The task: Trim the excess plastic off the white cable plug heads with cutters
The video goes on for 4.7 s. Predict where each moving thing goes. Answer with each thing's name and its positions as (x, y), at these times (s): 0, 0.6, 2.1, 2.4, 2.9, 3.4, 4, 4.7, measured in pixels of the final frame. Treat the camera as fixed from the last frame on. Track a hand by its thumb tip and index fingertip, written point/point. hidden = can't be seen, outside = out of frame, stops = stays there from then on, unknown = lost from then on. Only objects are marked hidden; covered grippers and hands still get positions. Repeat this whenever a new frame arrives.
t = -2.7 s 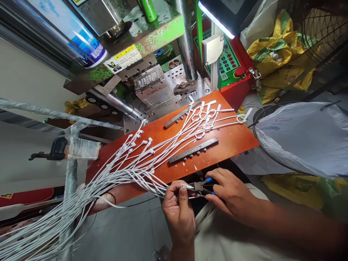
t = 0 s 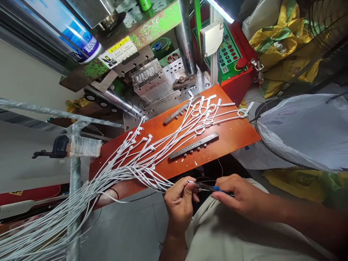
blue-handled cutters: (210, 188) (209, 184) (206, 178) (206, 178) (209, 176) (206, 178) (207, 186) (206, 182)
left hand: (191, 181)/(197, 183) (188, 180)/(191, 175) (189, 185)/(187, 176) (189, 186)/(187, 176) (184, 181)/(186, 174) (191, 180)/(194, 183) (187, 179)/(192, 195) (187, 186)/(189, 178)
right hand: (210, 194)/(230, 205) (211, 190)/(217, 195) (209, 184)/(215, 186) (209, 183)/(214, 185) (213, 182)/(224, 186) (211, 185)/(220, 189) (209, 192)/(224, 208) (209, 188)/(217, 194)

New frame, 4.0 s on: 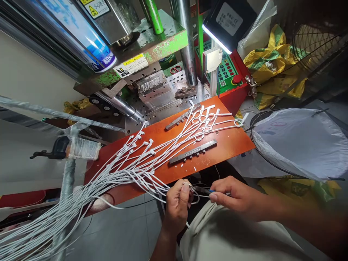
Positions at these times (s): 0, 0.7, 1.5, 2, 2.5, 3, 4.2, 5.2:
blue-handled cutters: (206, 191) (204, 187) (206, 187) (210, 183) (209, 190) (208, 187) (207, 184) (203, 182)
white cable with plug head: (186, 186) (187, 186) (189, 187) (190, 187) (189, 185) (188, 179) (187, 179) (183, 178)
left hand: (187, 184)/(191, 200) (186, 191)/(188, 183) (189, 191)/(189, 182) (183, 187)/(196, 193) (190, 183)/(195, 195) (189, 178)/(199, 185) (187, 177)/(194, 185) (183, 176)/(190, 182)
right hand: (208, 196)/(221, 213) (207, 193)/(214, 199) (208, 193)/(218, 199) (214, 191)/(225, 193) (212, 197)/(229, 207) (211, 194)/(220, 207) (211, 189)/(223, 200) (206, 188)/(212, 195)

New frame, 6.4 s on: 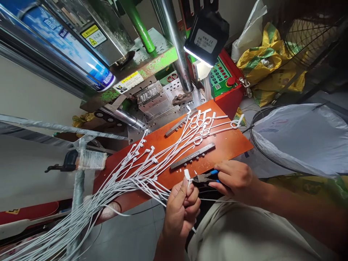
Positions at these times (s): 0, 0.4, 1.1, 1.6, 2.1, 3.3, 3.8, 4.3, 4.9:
blue-handled cutters: (207, 178) (241, 140) (200, 180) (205, 193) (200, 181) hidden hidden (197, 178) (205, 175)
white cable with plug head: (188, 177) (166, 185) (183, 177) (185, 179) (182, 179) (183, 180) (180, 184) (177, 188) (182, 189)
left hand: (187, 175)/(188, 193) (164, 194)/(170, 209) (190, 183)/(189, 185) (185, 179)/(190, 177) (176, 174)/(182, 179) (184, 186)/(191, 191) unknown
right hand: (209, 185)/(220, 187) (240, 145)/(248, 156) (201, 187)/(213, 198) (206, 190)/(219, 217) (203, 189)/(208, 195) unknown

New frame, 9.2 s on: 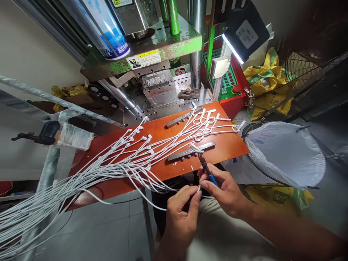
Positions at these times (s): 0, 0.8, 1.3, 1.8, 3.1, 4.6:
blue-handled cutters: (207, 168) (214, 152) (212, 160) (216, 161) (189, 174) (194, 181)
white cable with plug head: (199, 188) (201, 177) (207, 182) (203, 190) (183, 182) (174, 185)
white plastic offcut: (195, 148) (209, 127) (202, 136) (207, 139) hidden hidden
right hand: (200, 181)/(202, 187) (204, 173)/(203, 176) (206, 183)/(207, 184) (210, 182)/(211, 185) (183, 189)/(188, 191) (196, 188)/(205, 194)

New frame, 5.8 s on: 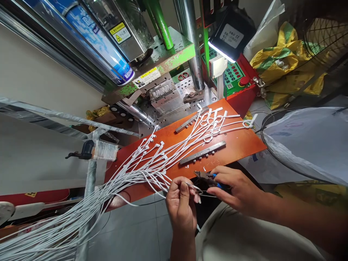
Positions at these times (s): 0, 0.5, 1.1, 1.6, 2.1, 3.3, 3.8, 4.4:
blue-handled cutters: (209, 179) (207, 179) (212, 169) (214, 167) (224, 184) hidden hidden (218, 181)
white cable with plug head: (191, 186) (202, 182) (209, 188) (212, 183) (210, 196) (213, 197) (209, 200) (200, 187)
left hand: (185, 182)/(190, 189) (202, 186)/(203, 184) (206, 186)/(209, 192) (211, 187)/(215, 184) (206, 195)/(210, 201) (216, 201)/(222, 201) (207, 205)/(216, 209) (197, 188)/(205, 186)
right hand: (209, 189)/(215, 194) (202, 189)/(209, 195) (209, 179)/(211, 184) (209, 176)/(212, 182) (225, 193)/(240, 192) unknown

